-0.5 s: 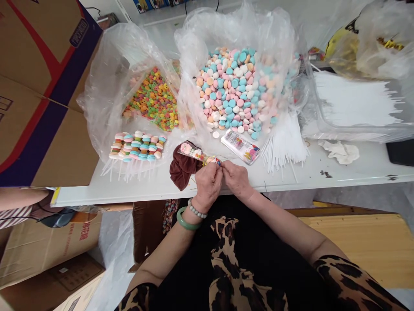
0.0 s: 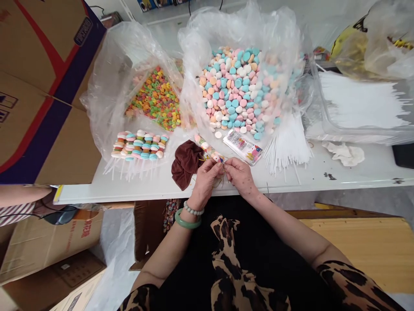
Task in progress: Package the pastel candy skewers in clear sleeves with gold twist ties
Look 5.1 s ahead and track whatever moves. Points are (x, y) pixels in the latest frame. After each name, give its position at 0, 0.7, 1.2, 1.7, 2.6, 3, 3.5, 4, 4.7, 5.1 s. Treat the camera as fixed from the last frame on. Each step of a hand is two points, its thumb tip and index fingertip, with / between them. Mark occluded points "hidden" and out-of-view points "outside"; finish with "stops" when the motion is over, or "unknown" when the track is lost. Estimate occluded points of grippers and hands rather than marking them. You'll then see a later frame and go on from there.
pastel candy skewer in clear sleeve: (208, 149) (211, 151) (207, 151) (204, 149) (189, 151) (181, 147) (153, 161) (189, 157) (212, 159) (210, 155)
gold twist tie: hidden hidden hidden hidden hidden hidden hidden (219, 157) (216, 168) (210, 171)
left hand: (220, 163)/(220, 166) (223, 165)/(223, 167) (221, 160)/(225, 160) (220, 160)/(226, 154) (200, 155)/(202, 162) (200, 149)/(203, 147) (168, 172)/(175, 176) (192, 169)/(194, 176) (215, 170)/(211, 177) (212, 169)/(207, 178)
right hand: (224, 165)/(224, 170) (226, 167)/(225, 170) (219, 172)/(221, 177) (219, 164)/(218, 169) (207, 169)/(207, 169) (198, 152)/(200, 166) (198, 195)/(192, 192) (220, 157)/(219, 158) (215, 172)/(215, 175) (212, 172)/(215, 176)

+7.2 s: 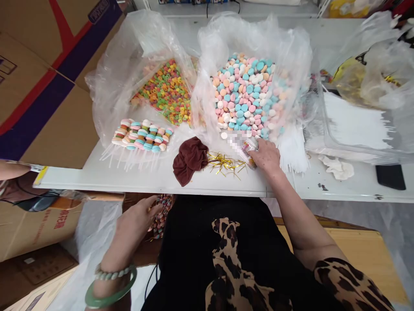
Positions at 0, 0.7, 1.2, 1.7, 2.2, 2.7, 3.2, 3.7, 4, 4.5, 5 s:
blue and pink candy skewer: (166, 140) (166, 140) (166, 140) (166, 140) (166, 140) (166, 139) (193, 146) (209, 142) (218, 155) (217, 155) (215, 156)
clear printed candy sleeve: (245, 149) (230, 166) (199, 172) (176, 173) (155, 168) (142, 169) (157, 162) (195, 157) (192, 147) (191, 148) (188, 149)
right hand: (254, 151)/(258, 144) (238, 163)/(236, 167) (198, 171)/(204, 177) (182, 175)/(187, 179) (164, 160)/(168, 166) (153, 157)/(157, 157) (195, 164)/(197, 167) (216, 161)/(219, 167) (233, 169)/(235, 175) (233, 170)/(232, 175) (231, 171)/(230, 175)

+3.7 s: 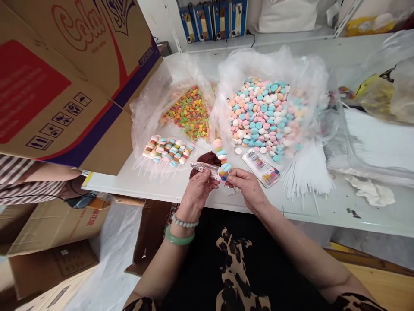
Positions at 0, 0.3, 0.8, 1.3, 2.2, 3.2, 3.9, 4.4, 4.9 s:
blue and pink candy skewer: (222, 158) (230, 170) (229, 170) (227, 171) (227, 173) (223, 179) (218, 177) (219, 175) (219, 170)
clear printed candy sleeve: (208, 171) (206, 161) (205, 162) (202, 164) (201, 165) (200, 167) (203, 166) (202, 166) (208, 163)
left hand: (209, 168)/(212, 172) (195, 163)/(201, 162) (194, 166)/(199, 163) (195, 166)/(200, 166) (194, 168)/(200, 167) (201, 170)/(205, 169) (209, 169)/(214, 169) (212, 172)/(216, 174) (219, 175)/(220, 172)
right hand: (228, 176)/(230, 183) (244, 185)/(246, 191) (244, 186)/(243, 191) (242, 187)/(241, 191) (242, 187)/(240, 189) (234, 190)/(236, 194) (228, 193)/(231, 195) (231, 186)/(232, 190) (230, 185)/(229, 189)

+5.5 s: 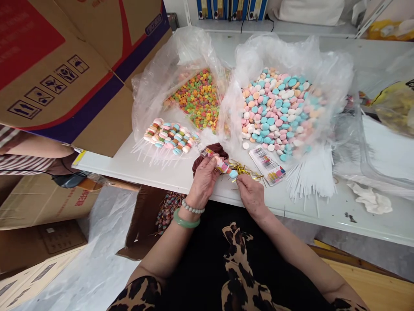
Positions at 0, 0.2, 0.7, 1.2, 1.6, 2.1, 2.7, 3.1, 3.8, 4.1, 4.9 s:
blue and pink candy skewer: (223, 165) (223, 166) (218, 159) (218, 159) (214, 162) (209, 165) (215, 175) (237, 170) (228, 162) (236, 162) (245, 164)
clear printed candy sleeve: (215, 159) (220, 162) (217, 158) (217, 159) (212, 161) (209, 164) (214, 173) (238, 169) (228, 161) (237, 161) (246, 162)
gold twist tie: hidden hidden hidden hidden hidden hidden hidden hidden (256, 173) (257, 172) (239, 178)
left hand: (218, 157)/(218, 156) (229, 165)/(228, 164) (230, 168)/(229, 167) (235, 171)/(237, 172) (230, 167)/(232, 165) (220, 166)/(224, 168) (230, 186)/(230, 190) (229, 183)/(228, 185) (226, 175)/(223, 179) (238, 176)/(232, 179) (241, 175)/(234, 183)
right hand: (238, 181)/(236, 185) (236, 182)/(233, 187) (238, 182)/(236, 184) (238, 181)/(230, 178) (230, 176)/(229, 173) (224, 185)/(220, 183) (230, 185)/(230, 187) (237, 173)/(236, 169) (265, 176)/(263, 177) (263, 173)/(260, 177) (237, 181)/(236, 175)

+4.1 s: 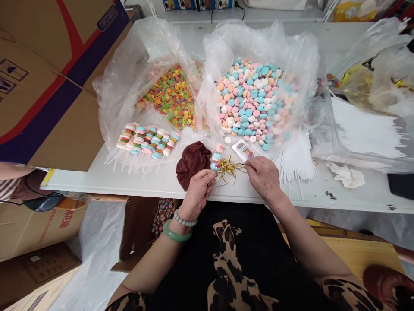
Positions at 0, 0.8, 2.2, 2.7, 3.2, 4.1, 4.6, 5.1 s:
blue and pink candy skewer: (217, 158) (224, 159) (211, 141) (208, 175) (154, 223) hidden hidden hidden
clear printed candy sleeve: (217, 157) (225, 157) (211, 141) (208, 175) (154, 223) hidden hidden hidden
clear printed candy sleeve: hidden hidden hidden hidden (247, 157) (227, 162) (155, 177) (141, 184)
gold twist tie: (239, 165) (220, 175) hidden hidden hidden hidden hidden hidden
left hand: (219, 172)/(215, 176) (220, 171)/(216, 180) (211, 158)/(212, 164) (209, 184)/(215, 181) (150, 228)/(157, 220) (241, 175)/(238, 174) (156, 173)/(156, 177) (139, 177)/(142, 178)
right hand: (246, 166)/(243, 170) (218, 177)/(217, 172) (210, 150)/(214, 162) (212, 176)/(219, 179) (217, 182)/(215, 185) (237, 174)/(240, 170) (178, 174)/(180, 171) (158, 164)/(161, 165)

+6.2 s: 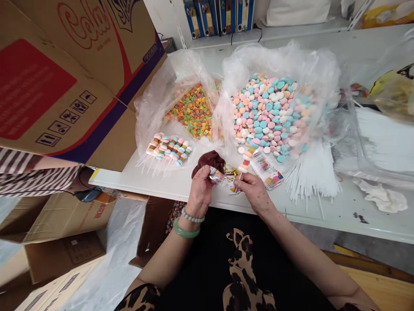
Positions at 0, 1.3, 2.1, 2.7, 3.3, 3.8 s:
clear printed candy sleeve: (215, 175) (201, 175) (203, 173) (206, 175) (203, 170) (198, 169)
multicolored pastel candy skewer: (246, 162) (224, 181) (226, 180) (190, 190) (230, 165) (221, 177)
left hand: (212, 165)/(213, 166) (195, 165)/(197, 172) (198, 166)/(198, 171) (204, 169)/(207, 175) (197, 164)/(202, 171) (193, 163)/(200, 172)
right hand: (233, 182)/(236, 187) (238, 202)/(239, 209) (242, 201)/(244, 207) (214, 193)/(212, 198) (247, 180)/(246, 186) (241, 192)/(241, 198)

